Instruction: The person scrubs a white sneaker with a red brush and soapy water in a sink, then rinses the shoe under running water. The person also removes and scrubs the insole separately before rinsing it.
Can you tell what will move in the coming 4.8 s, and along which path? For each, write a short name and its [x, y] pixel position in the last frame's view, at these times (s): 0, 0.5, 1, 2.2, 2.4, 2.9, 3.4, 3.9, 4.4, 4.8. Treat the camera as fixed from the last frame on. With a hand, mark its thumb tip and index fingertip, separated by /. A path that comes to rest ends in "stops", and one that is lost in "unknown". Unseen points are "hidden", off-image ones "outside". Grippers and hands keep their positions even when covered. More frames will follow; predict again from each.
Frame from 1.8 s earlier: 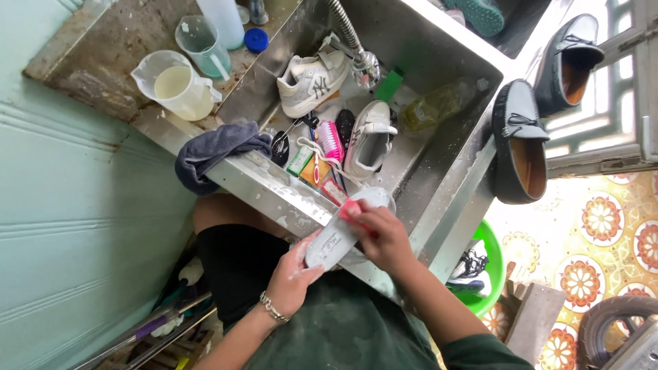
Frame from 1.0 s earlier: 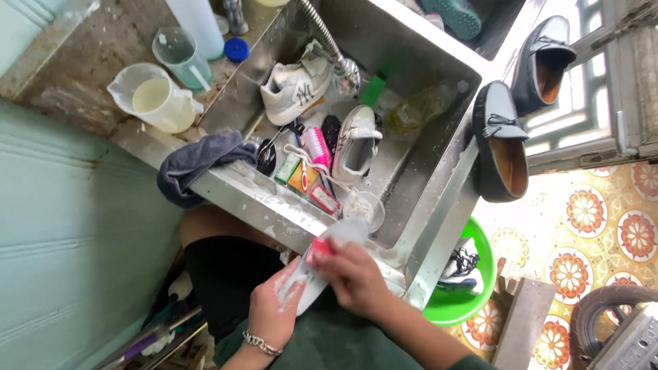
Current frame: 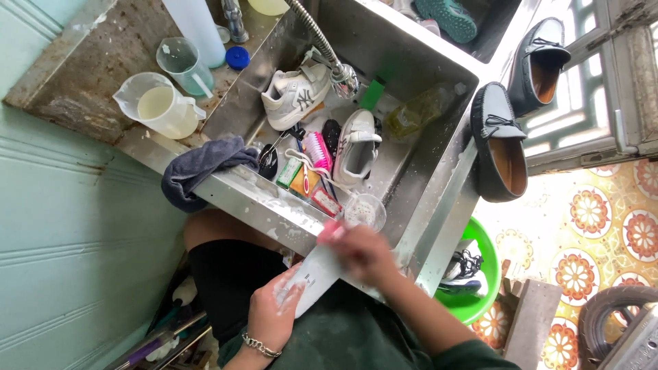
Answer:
white insole: [317, 272] [321, 270] [317, 260] [364, 164] [357, 159] [365, 146] hidden hidden hidden hidden
red scrub brush: [331, 232] [321, 254] [371, 198] [391, 164] stops
white sneaker with NY logo: [357, 148] [357, 148] [357, 148] [357, 148] [357, 148] [357, 148] [360, 129] [361, 120] [363, 124] [364, 117]
left hand: [301, 285]/[299, 266] [304, 281]/[302, 263] [292, 281]/[290, 263] [298, 203]/[302, 189] [298, 203]/[303, 189] [296, 201]/[300, 187] [294, 200]/[300, 188] [299, 200]/[302, 189] [307, 142]/[307, 119] [288, 13]/outside
right hand: [343, 246]/[332, 251] [330, 271]/[317, 262] [375, 212]/[367, 198] [342, 185]/[365, 174] [348, 177]/[352, 191] [368, 162]/[373, 174] [360, 142]/[358, 147] [347, 144]/[364, 116] [349, 131]/[364, 119] [357, 135]/[358, 132]

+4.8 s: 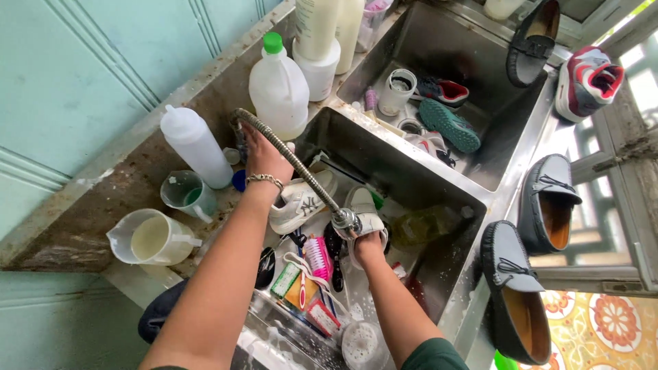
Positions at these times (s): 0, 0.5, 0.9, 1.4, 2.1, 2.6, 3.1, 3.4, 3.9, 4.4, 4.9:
white sneaker with NY logo: [365, 220] [367, 243] [357, 264] [361, 273] [369, 262] [344, 293] [349, 280] [354, 280] [391, 263] [396, 261] [384, 257]
left hand: [291, 145]/[248, 120] [313, 211]/[306, 196] [341, 270]/[318, 253] [342, 258]/[355, 259] [360, 246]/[348, 244] [333, 233]/[335, 239] [338, 232]/[339, 224] [349, 237]/[349, 230] [343, 226]/[343, 228] [362, 227]/[355, 233] [355, 242]/[341, 243]
right hand: [357, 239]/[358, 233] [347, 240]/[355, 242] [376, 262]/[368, 259] [390, 272]/[380, 263] [367, 265]/[382, 263] [334, 316]/[345, 284] [319, 312]/[372, 263] [325, 305]/[389, 255] [367, 280]/[426, 244] [377, 277]/[427, 245] [378, 277]/[411, 227]

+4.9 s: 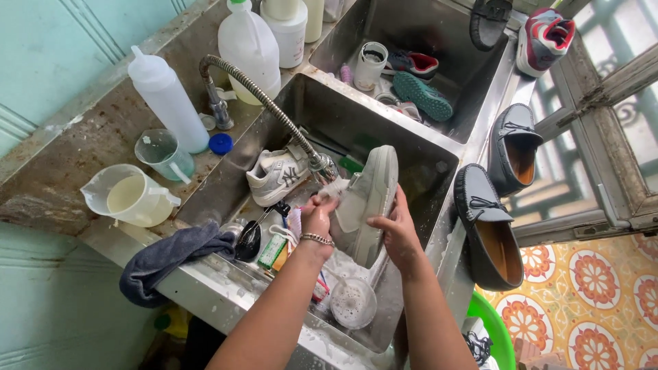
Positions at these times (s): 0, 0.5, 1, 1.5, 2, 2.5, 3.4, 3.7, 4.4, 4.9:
white sneaker with NY logo: [366, 206] [369, 198] [363, 211] [365, 202] [375, 201] [366, 207] [363, 202] [363, 202] [352, 236] [352, 233]
left hand: [339, 198]/[325, 200] [333, 185]/[323, 187] [304, 167]/[320, 188] [303, 164]/[321, 183] [332, 185]/[344, 172] [306, 169]/[332, 186] [294, 164]/[316, 188] [305, 163]/[321, 185] [348, 174]/[349, 178] [328, 186]/[333, 190]
right hand: [360, 219]/[390, 174] [355, 204]/[397, 173] [343, 208]/[369, 190] [346, 211]/[386, 174] [364, 201]/[405, 176] [345, 216]/[384, 176] [345, 210]/[385, 174] [347, 208]/[385, 175] [356, 196]/[364, 208] [358, 185]/[374, 199]

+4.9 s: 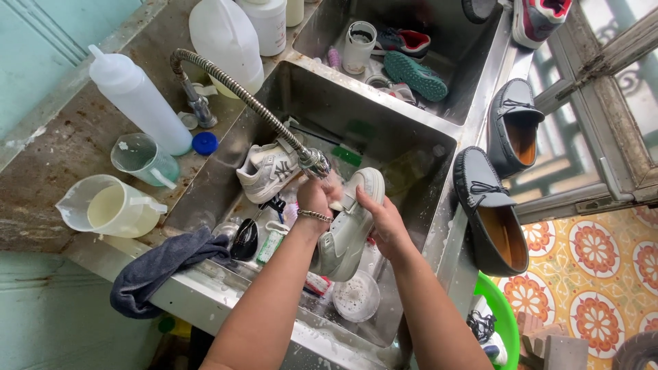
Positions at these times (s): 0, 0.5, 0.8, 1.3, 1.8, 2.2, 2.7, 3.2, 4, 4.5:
white insole: hidden [345, 257] [346, 255] [349, 252] [343, 243] [343, 246] [335, 252] [331, 250] [339, 244] hidden
white sneaker with NY logo: [350, 226] [346, 228] [337, 222] [349, 221] [345, 216] [344, 223] [336, 227] [333, 228] [343, 214] [371, 174]
left hand: [322, 179]/[328, 182] [347, 166]/[352, 170] [319, 179]/[314, 168] [338, 161]/[357, 171] [336, 157]/[347, 158] [359, 178]/[357, 158] [368, 187]/[338, 192] [356, 174]/[336, 187] [338, 162]/[332, 163] [317, 162]/[324, 152]
right hand: [352, 180]/[370, 190] [363, 186]/[366, 176] [322, 213]/[367, 176] [344, 217]/[367, 165] [346, 209]/[365, 164] [337, 204]/[353, 174] [330, 206]/[354, 186] [326, 208]/[352, 179] [336, 201]/[355, 185] [358, 183]/[399, 156]

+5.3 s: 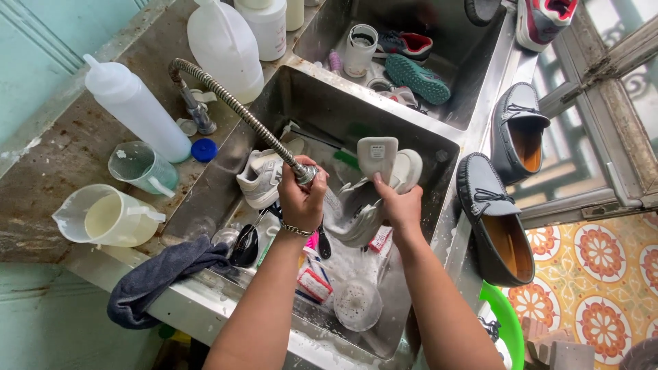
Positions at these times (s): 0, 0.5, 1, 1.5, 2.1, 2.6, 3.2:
white insole: hidden hidden [327, 223] [323, 256] hidden hidden hidden
white sneaker with NY logo: [372, 197] [351, 206] [346, 206] [330, 235] [334, 231] stops
left hand: [322, 173]/[314, 166] [319, 180]/[311, 158] [270, 166]/[295, 136] [361, 184]/[345, 168] [341, 172]/[347, 184] [336, 177]/[328, 176] [334, 159]/[335, 192]
right hand: [368, 175]/[400, 184] [341, 183]/[376, 187] [339, 182]/[372, 187] [323, 204]/[348, 210] [324, 214]/[355, 210] [331, 216]/[360, 203] [327, 224]/[356, 208]

